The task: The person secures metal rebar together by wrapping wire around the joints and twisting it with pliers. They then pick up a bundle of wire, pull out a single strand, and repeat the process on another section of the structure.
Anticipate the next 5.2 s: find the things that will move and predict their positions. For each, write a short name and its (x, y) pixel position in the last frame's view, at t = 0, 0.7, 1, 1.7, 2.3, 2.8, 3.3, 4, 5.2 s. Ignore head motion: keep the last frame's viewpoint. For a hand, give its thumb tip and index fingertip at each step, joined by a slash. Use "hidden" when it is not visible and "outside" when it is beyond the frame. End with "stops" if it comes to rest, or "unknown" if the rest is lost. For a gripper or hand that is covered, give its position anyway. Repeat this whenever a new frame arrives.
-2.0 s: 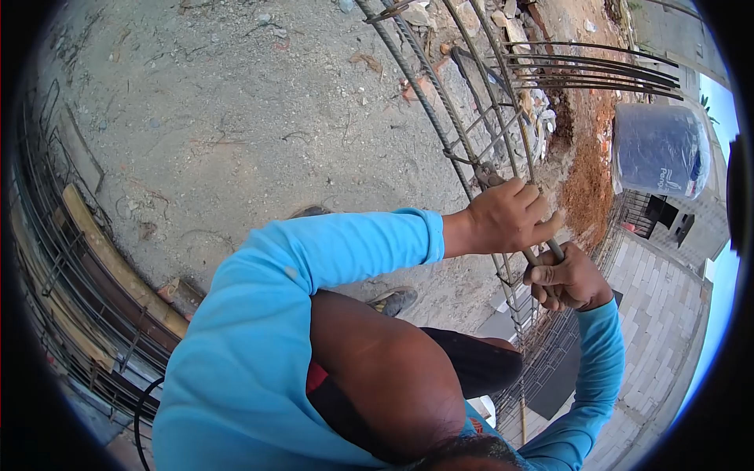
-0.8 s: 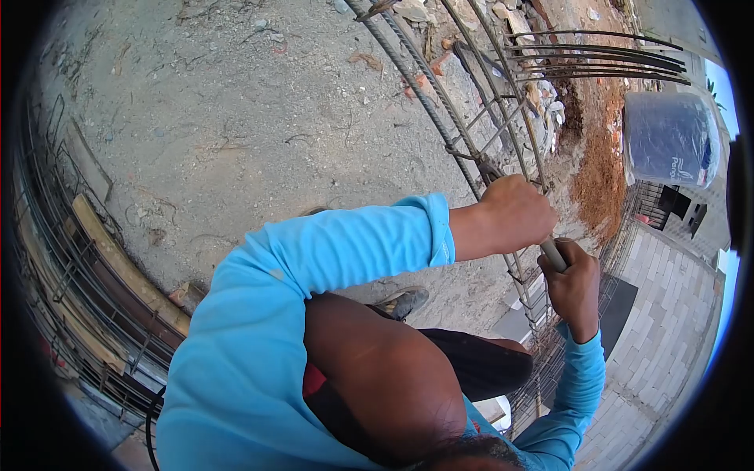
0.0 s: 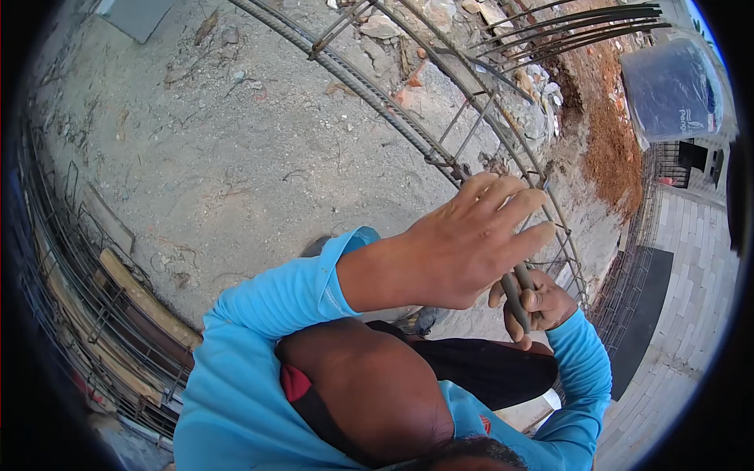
long-handled steel pliers: (501, 257) (456, 248) (450, 244) (419, 250) (409, 243) (435, 236) (551, 213) (537, 205) (546, 239)
single strand of tie wire: hidden (452, 213) (439, 203) (420, 227) (418, 238) (432, 234) (413, 213) (432, 242) (478, 250)
left hand: (506, 259)/(537, 234) (451, 190)/(466, 190) (438, 179)/(449, 188) (432, 221)/(418, 236) (432, 229)/(432, 245) (443, 242)/(424, 262) (427, 215)/(414, 238) (440, 245)/(422, 257) (484, 244)/(472, 245)
right hand: (535, 293)/(494, 299) (498, 293)/(467, 307) (478, 299)/(470, 309) (436, 301)/(433, 312) (441, 297)/(446, 287) (480, 307)/(458, 273) (569, 262)/(557, 244) (537, 200)/(550, 200) (479, 270)/(476, 262)

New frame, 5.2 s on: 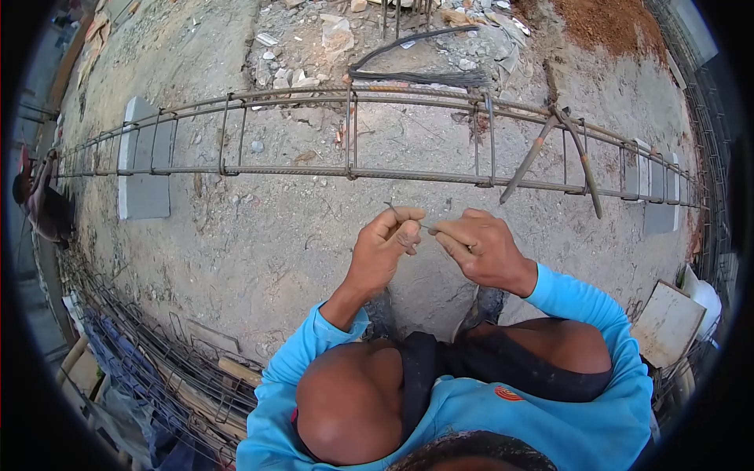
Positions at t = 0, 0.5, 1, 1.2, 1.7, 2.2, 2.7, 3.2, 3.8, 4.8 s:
single strand of tie wire: (426, 227) (415, 226) (434, 235) (467, 229) (581, 147) (548, 99) (512, 32) (484, 114) (489, 106) (494, 92)
left hand: (414, 221)/(423, 225) (393, 220)/(395, 212) (398, 232)/(407, 220) (419, 211)/(435, 199) (571, 75)/(566, 85) (527, 23)/(535, 29) (489, 0)/(497, 19) (449, 61)/(438, 68) (491, 85)/(472, 92) (479, 79)/(477, 85)
right hand: (441, 246)/(438, 238) (459, 252)/(439, 233) (487, 255)/(468, 239) (509, 256)/(501, 241) (582, 188)/(590, 162) (569, 147)/(553, 136) (536, 57)/(529, 44) (520, 131)/(514, 127) (501, 143)/(504, 132) (518, 106)/(522, 108)

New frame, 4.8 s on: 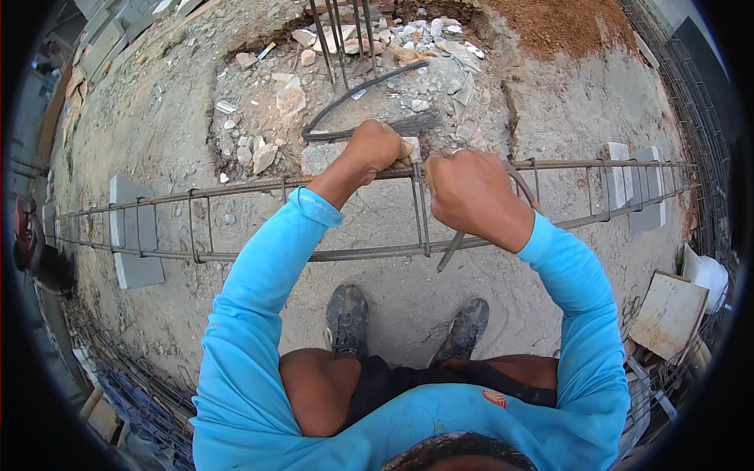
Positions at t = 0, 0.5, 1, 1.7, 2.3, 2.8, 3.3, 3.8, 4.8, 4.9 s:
single strand of tie wire: (421, 165) (420, 169) (421, 144) (425, 158) (426, 174) (418, 175) (416, 153) (414, 151) (419, 158) (418, 151)
left hand: (409, 148)/(408, 154) (409, 148)/(406, 155) (407, 147)/(404, 151) (413, 152)/(417, 154) (417, 152)/(418, 154) (416, 153)/(418, 156) (403, 153)/(401, 128) (396, 153)/(384, 128) (429, 145)/(416, 144) (429, 128)/(409, 135)
right hand: (440, 183)/(446, 182) (440, 177)/(437, 190) (439, 114)/(436, 121) (460, 154)/(455, 158) (456, 185)/(452, 180) (432, 200)/(442, 200) (432, 139)/(433, 142) (424, 139)/(419, 139) (509, 159)/(526, 162) (509, 192)/(528, 185)

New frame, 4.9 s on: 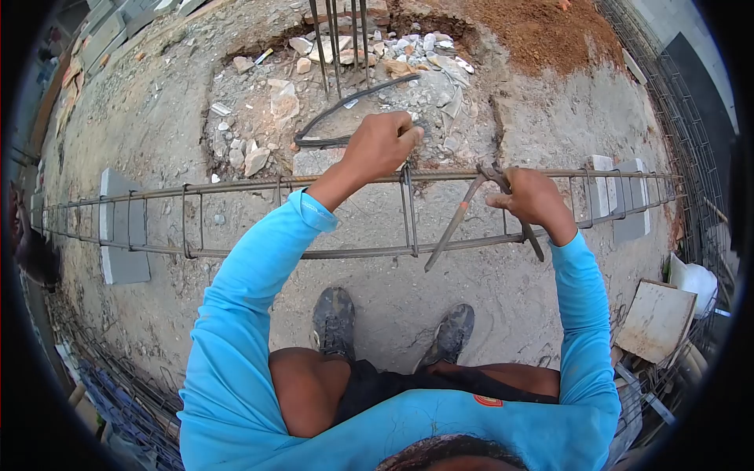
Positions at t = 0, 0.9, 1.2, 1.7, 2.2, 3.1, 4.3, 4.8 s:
long-handled steel pliers: (490, 205) (534, 125) (473, 80) (455, 100) (415, 102) (419, 109) (417, 108) (414, 154)
single strand of tie wire: (409, 155) hidden hidden (410, 158) (402, 159) (405, 160) (407, 173) (407, 173)
left hand: (420, 134)/(401, 140) (478, 93)/(493, 127) (477, 99)/(473, 69) (411, 150)/(404, 143) (399, 141)/(396, 145) (406, 147)/(406, 146) (431, 121)/(426, 128) (429, 154)/(431, 159)
right hand: (494, 196)/(512, 191) (478, 179)/(476, 167) (467, 89)/(484, 66) (471, 56)/(468, 44) (442, 80)/(444, 42) (450, 73)/(445, 49) (404, 56)/(419, 78) (404, 144)/(410, 150)

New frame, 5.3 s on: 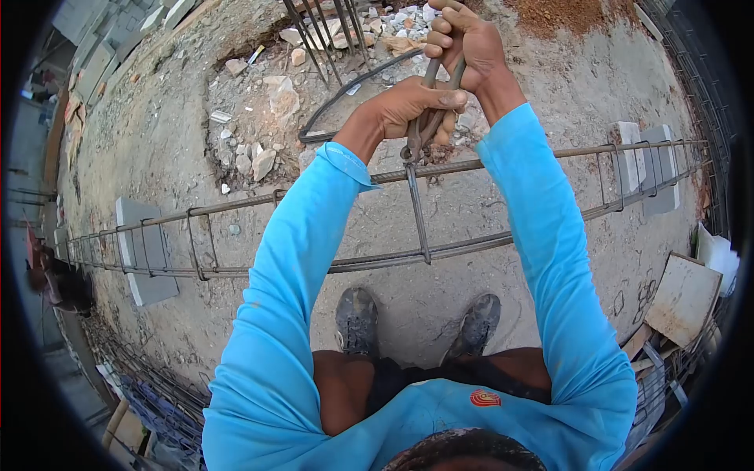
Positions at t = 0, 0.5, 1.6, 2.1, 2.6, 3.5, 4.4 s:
long-handled steel pliers: (431, 100) (484, 224) (453, 105) (418, 95) (424, 122) (432, 88) (481, 210)
left hand: (466, 97)/(459, 105) (504, 195)/(495, 173) (491, 114)/(471, 104) (450, 74)/(444, 96) (428, 105)/(428, 108) (455, 78)/(450, 90) (507, 184)/(487, 171)
right hand: (447, 9)/(431, 6) (533, 240)/(537, 214) (480, 9)/(469, 6) outside (407, 76)/(407, 83) (422, 4)/(428, 18) (535, 184)/(515, 163)

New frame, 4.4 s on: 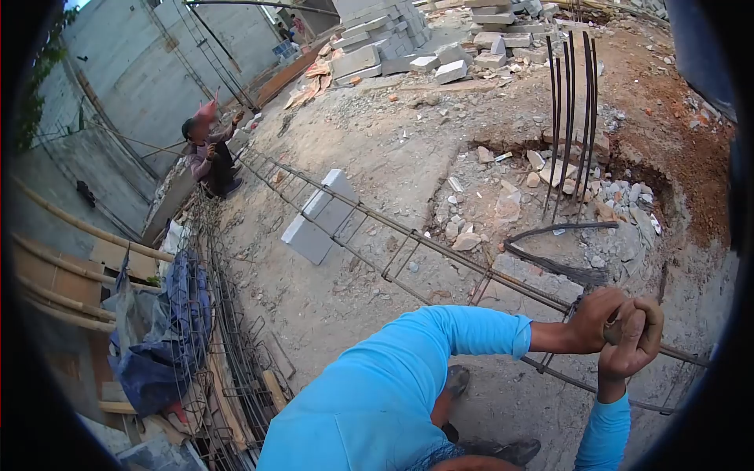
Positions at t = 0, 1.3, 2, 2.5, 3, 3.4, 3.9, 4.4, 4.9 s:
long-handled steel pliers: (608, 330) (616, 264) (610, 269) (612, 254) (613, 272) (616, 259) (626, 259) (647, 251) (657, 340)
left hand: (625, 327)/(620, 313) (638, 271)/(631, 265) (637, 281)/(628, 276) (636, 254)/(628, 260) (630, 263)/(628, 253) (612, 260)/(618, 257) (622, 281)/(619, 267) (616, 238)/(610, 229) (511, 233)/(526, 229)
right hand: (641, 315)/(637, 302) (655, 191)/(648, 189) (654, 200)/(645, 188) (624, 200)/(647, 187) (647, 211)/(647, 226) (638, 223)/(634, 215) (642, 211)/(638, 220) (684, 212)/(695, 198) (699, 296)/(697, 275)

